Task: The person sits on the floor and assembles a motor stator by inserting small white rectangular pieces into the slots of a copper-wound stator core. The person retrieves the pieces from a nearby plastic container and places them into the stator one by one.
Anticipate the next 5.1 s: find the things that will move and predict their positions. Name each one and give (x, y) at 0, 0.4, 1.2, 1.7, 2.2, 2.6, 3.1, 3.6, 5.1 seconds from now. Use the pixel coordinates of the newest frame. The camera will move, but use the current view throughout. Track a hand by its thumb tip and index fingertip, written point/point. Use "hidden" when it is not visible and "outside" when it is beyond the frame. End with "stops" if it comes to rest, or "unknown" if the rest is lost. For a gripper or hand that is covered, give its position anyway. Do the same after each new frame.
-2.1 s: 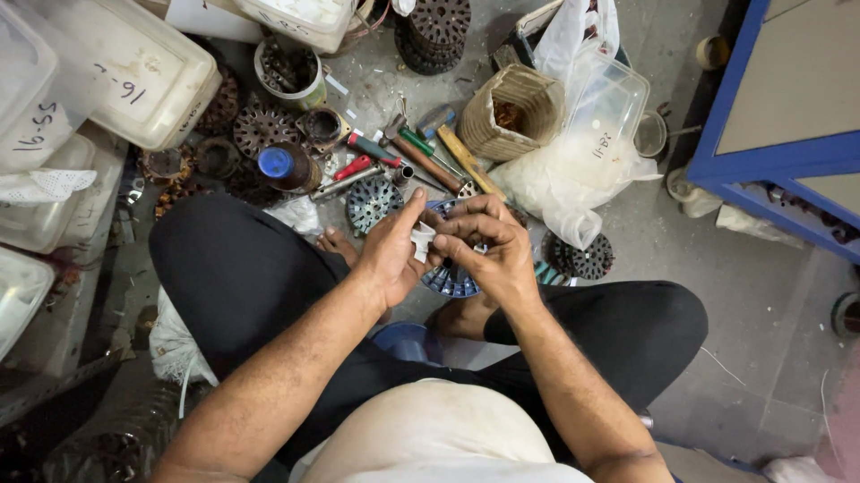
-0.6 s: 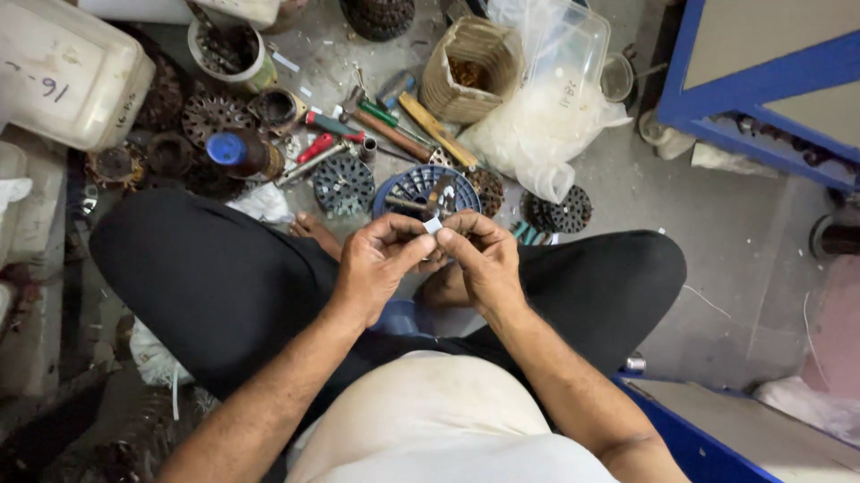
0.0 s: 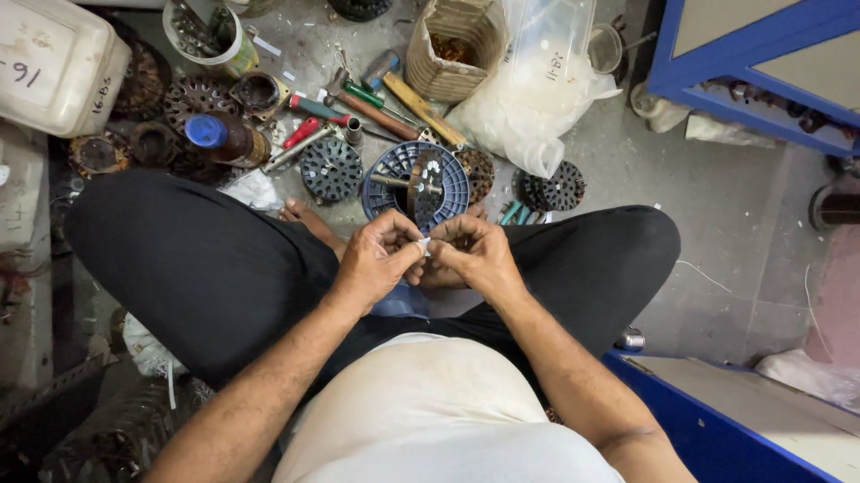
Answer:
slotted stator core on a shaft: (426, 188) (426, 188) (413, 187) (409, 183) (411, 182) (412, 181) (416, 176) (423, 182) (425, 195)
left hand: (423, 244)/(419, 242) (419, 236)/(414, 231) (413, 205)/(402, 194) (409, 200)/(396, 186) (412, 203)/(401, 187) (412, 203)/(402, 188) (414, 200)/(401, 184) (386, 163)/(378, 146) unknown
right hand: (432, 245)/(433, 238) (433, 249)/(430, 228) (423, 198)/(425, 184) (416, 193)/(416, 180) (421, 195)/(425, 186) (419, 192)/(424, 184) (423, 197)/(423, 180) (433, 206)/(437, 180) (452, 171)/(454, 159)

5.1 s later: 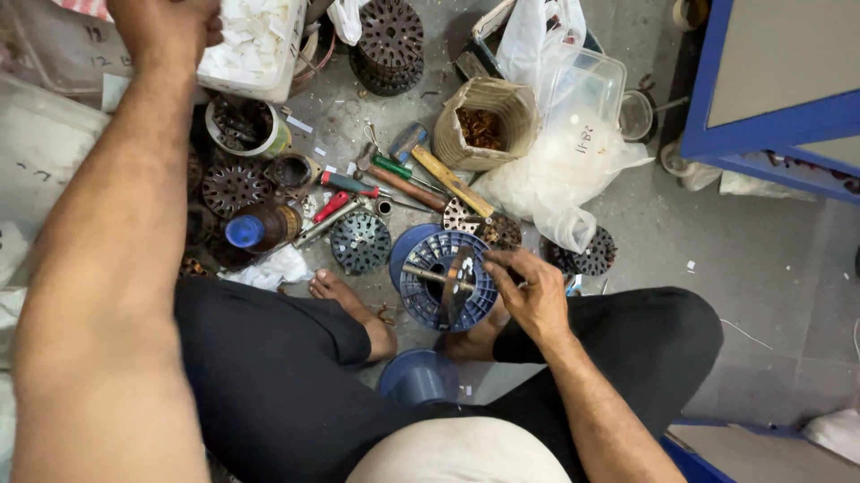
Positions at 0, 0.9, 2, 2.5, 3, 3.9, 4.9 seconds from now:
slotted stator core on a shaft: (458, 284) (464, 280) (454, 273) (447, 277) stops
small white insulation piece: hidden (465, 325) (457, 286) hidden hidden hidden hidden
right hand: (487, 267)/(489, 253) (474, 335)/(477, 323) (460, 295)/(464, 279) (452, 294)/(454, 281) (451, 293)/(451, 280) (449, 290)/(452, 278) (469, 296)/(457, 279)

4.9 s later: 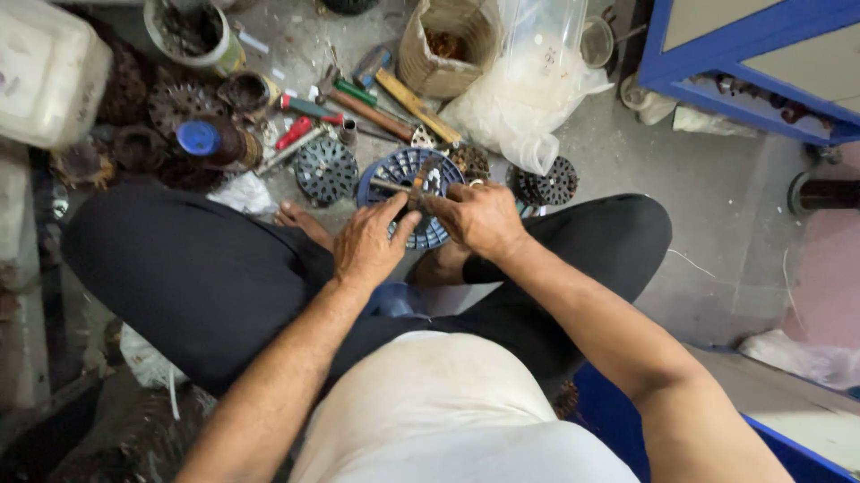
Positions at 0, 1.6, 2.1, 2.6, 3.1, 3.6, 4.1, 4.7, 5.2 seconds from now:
slotted stator core on a shaft: (421, 186) (416, 199) (412, 195) (414, 184) (427, 191) (441, 197) (441, 197) (437, 199) (435, 202)
small white insulation piece: hidden hidden hidden hidden (400, 183) (428, 234) (434, 249) (442, 206) hidden
left hand: (417, 218)/(403, 197) (419, 220)/(405, 209) (419, 209)/(400, 200) (394, 185)/(394, 190) (390, 188)/(402, 184) (421, 240)/(424, 234) (429, 249)/(426, 247) (439, 224)/(430, 200) (434, 224)/(429, 203)

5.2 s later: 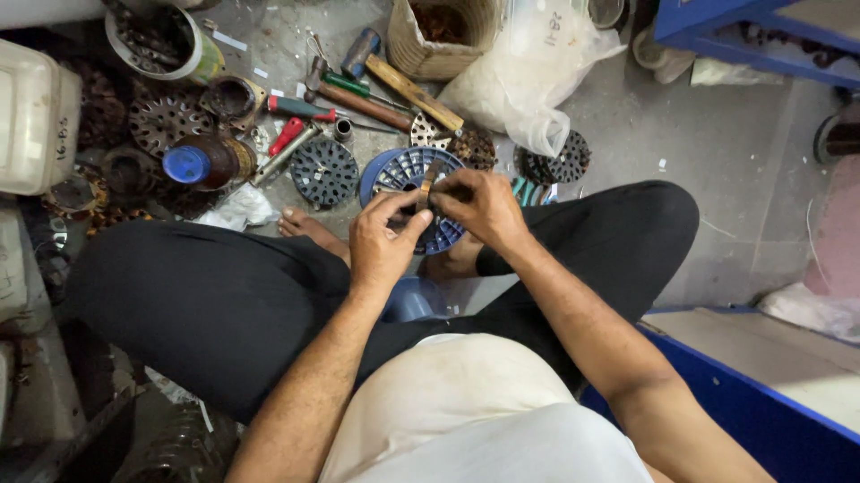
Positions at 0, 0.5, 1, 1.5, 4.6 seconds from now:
right hand: (440, 201)/(445, 191) (438, 201)/(437, 190) (435, 203)/(438, 192) (439, 212)/(437, 194) (607, 25)/(608, 1)

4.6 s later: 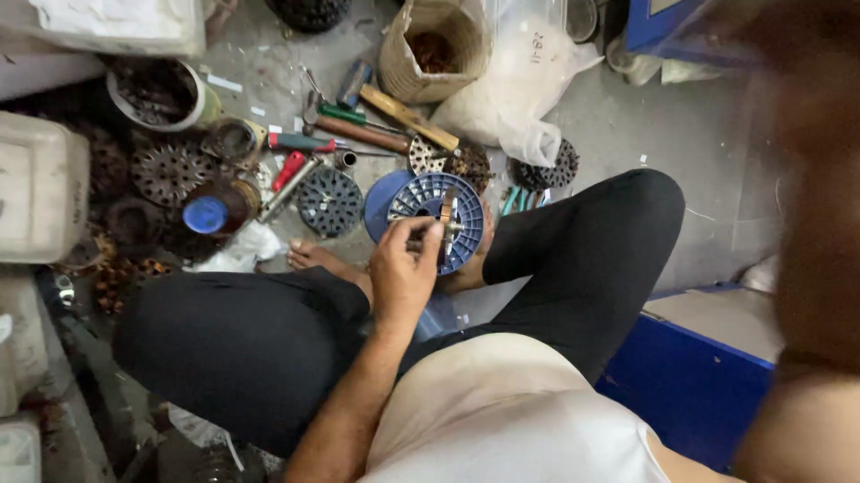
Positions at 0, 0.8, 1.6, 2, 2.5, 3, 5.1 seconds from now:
slotted stator core on a shaft: (446, 221) (449, 215) (449, 215) (443, 218) (439, 218) (441, 222) (427, 225)
small white insulation piece: hidden (464, 251) (462, 243) (451, 224) (450, 218) hidden hidden
left hand: (438, 229)/(431, 226) (458, 257)/(456, 240) (451, 252)/(444, 246) (445, 240)/(435, 219) (440, 239)/(434, 215) (440, 239)/(433, 215) (430, 223)/(423, 218)
right hand: (623, 67)/(627, 48) (473, 254)/(469, 242) (471, 251)/(470, 235) (457, 224)/(455, 214) (456, 223)/(455, 208) (456, 223)/(455, 217) (141, 1)/outside

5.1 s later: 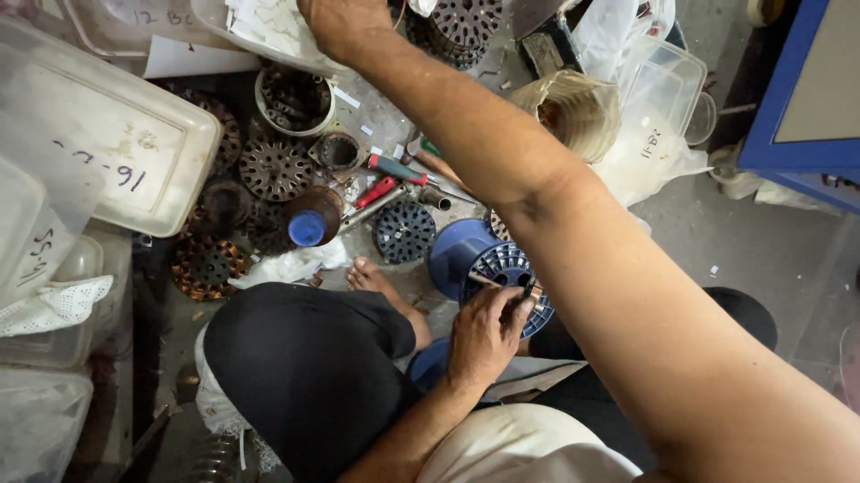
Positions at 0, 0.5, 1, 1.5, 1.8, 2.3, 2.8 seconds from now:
slotted stator core on a shaft: (524, 301) (526, 291) (528, 295) (545, 300) (556, 303) (556, 303) (548, 306)
small white insulation piece: hidden hidden hidden (559, 313) (562, 340) (540, 362) (557, 303)
left hand: (531, 301)/(521, 292) (532, 300)/(521, 290) (519, 295)/(514, 290) (542, 326)/(541, 316) (547, 343)/(546, 334) (539, 356)/(535, 353) (551, 317)/(536, 284)

